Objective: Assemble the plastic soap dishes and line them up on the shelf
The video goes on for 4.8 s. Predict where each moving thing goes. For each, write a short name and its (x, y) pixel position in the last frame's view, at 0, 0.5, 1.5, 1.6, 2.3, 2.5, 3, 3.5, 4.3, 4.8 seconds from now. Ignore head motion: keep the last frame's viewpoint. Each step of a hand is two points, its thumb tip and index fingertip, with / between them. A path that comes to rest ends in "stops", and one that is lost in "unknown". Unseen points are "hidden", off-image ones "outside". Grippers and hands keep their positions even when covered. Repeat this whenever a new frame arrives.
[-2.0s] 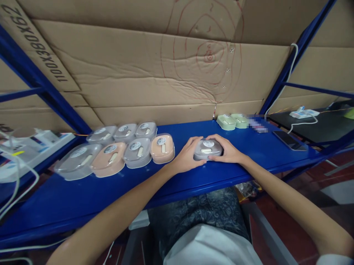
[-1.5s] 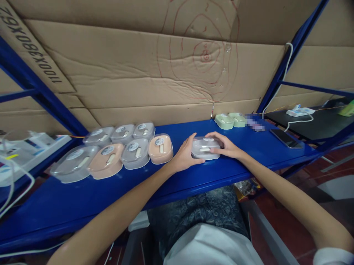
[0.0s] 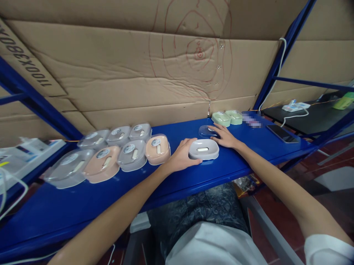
grey soap dish shell: (204, 149) (203, 149) (204, 148) (204, 147) (212, 130) (212, 130) (213, 130) (209, 133) (204, 144) (204, 147)
left hand: (201, 161)/(200, 140) (201, 161)/(200, 140) (201, 161)/(197, 138) (201, 162)/(195, 136) stops
right hand: (210, 138)/(206, 127) (206, 151)/(200, 135) (205, 155)/(200, 139) (205, 153)/(200, 139) (220, 123)/(210, 128) (221, 122)/(211, 127) (223, 120)/(212, 125) (216, 128)/(211, 138) (206, 144)/(203, 141) (205, 153)/(202, 145)

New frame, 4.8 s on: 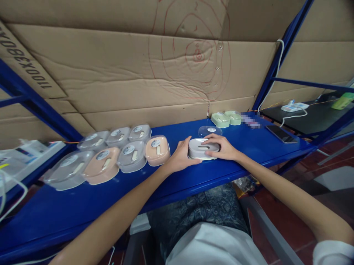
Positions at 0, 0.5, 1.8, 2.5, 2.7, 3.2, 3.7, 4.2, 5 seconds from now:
clear soap dish lid: (210, 131) (210, 131) (211, 134) (214, 130) (208, 135) (203, 144) stops
right hand: (205, 154)/(201, 146) (205, 155)/(201, 147) (212, 136)/(213, 134) (214, 132)/(214, 128) (211, 140)/(208, 131) (204, 151)/(200, 138) (203, 154)/(199, 140) (204, 154)/(198, 139) (204, 160)/(200, 140)

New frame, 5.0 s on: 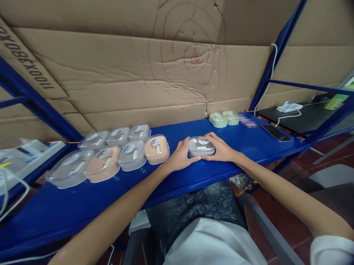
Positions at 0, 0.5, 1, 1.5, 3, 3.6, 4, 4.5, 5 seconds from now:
grey soap dish shell: (202, 148) (202, 146) (206, 133) (204, 123) stops
clear soap dish lid: (202, 144) (202, 142) (206, 130) (204, 120) stops
pink soap dish shell: (157, 150) (157, 150) (157, 150) (157, 150) (157, 150) (156, 148) (156, 149) (165, 146) (191, 145)
clear soap dish lid: (157, 146) (157, 146) (157, 146) (157, 146) (157, 146) (156, 144) (156, 145) (165, 142) (191, 142)
left hand: (200, 158)/(192, 137) (199, 155)/(189, 134) (198, 154)/(190, 135) (198, 154)/(191, 138) (198, 153)/(194, 137) (181, 145)/(172, 136) (182, 147)/(173, 136) (187, 149)/(183, 136) (193, 153)/(195, 139)
right hand: (202, 159)/(198, 138) (203, 156)/(202, 137) (209, 141)/(211, 127) (202, 130)/(210, 122) (203, 126)/(208, 117) (203, 127)/(207, 117) (200, 128)/(205, 118) (199, 128)/(203, 119) (195, 135)/(189, 131)

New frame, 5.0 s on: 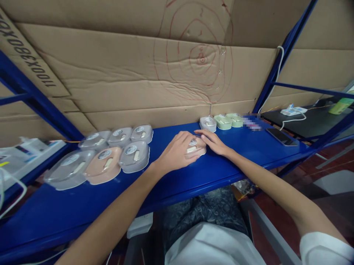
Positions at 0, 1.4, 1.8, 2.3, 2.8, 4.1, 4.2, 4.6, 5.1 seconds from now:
clear soap dish lid: (195, 144) (194, 147) (194, 146) (194, 146) (194, 146) (194, 145) (195, 144) (219, 137) (220, 139)
left hand: (197, 156)/(199, 142) (193, 161)/(194, 140) (193, 161)/(194, 139) (193, 161)/(194, 140) (194, 161)/(194, 140) (196, 161)/(189, 134) (196, 161)/(188, 133) (196, 162)/(188, 132) (197, 165)/(193, 135)
right hand: (199, 138)/(193, 133) (206, 131)/(206, 128) (206, 131)/(206, 127) (206, 132)/(206, 126) (205, 132)/(205, 125) (192, 158)/(190, 138) (193, 154)/(192, 136) (217, 145)/(220, 127) (218, 146)/(217, 133)

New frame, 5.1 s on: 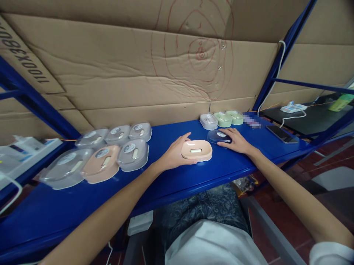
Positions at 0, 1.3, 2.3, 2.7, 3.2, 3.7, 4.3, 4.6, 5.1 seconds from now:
pink soap dish shell: (197, 151) (196, 150) (197, 150) (197, 150) (199, 145) (206, 110) (210, 116) (208, 117) (207, 118)
right hand: (217, 144)/(217, 130) (197, 163)/(191, 141) (199, 161)/(194, 145) (199, 160)/(195, 144) (201, 153)/(198, 141) (216, 102)/(208, 107) (220, 105)/(211, 112) (219, 106)/(210, 113) (215, 108)/(209, 114)

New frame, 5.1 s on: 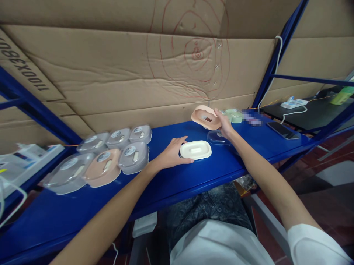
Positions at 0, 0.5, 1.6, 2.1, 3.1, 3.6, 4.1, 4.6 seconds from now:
pink soap dish shell: (206, 118) hidden (191, 140) (191, 141) stops
left hand: (194, 162)/(191, 137) (192, 157)/(185, 135) (189, 155)/(180, 132) (189, 155)/(181, 133) (189, 155)/(184, 136) stops

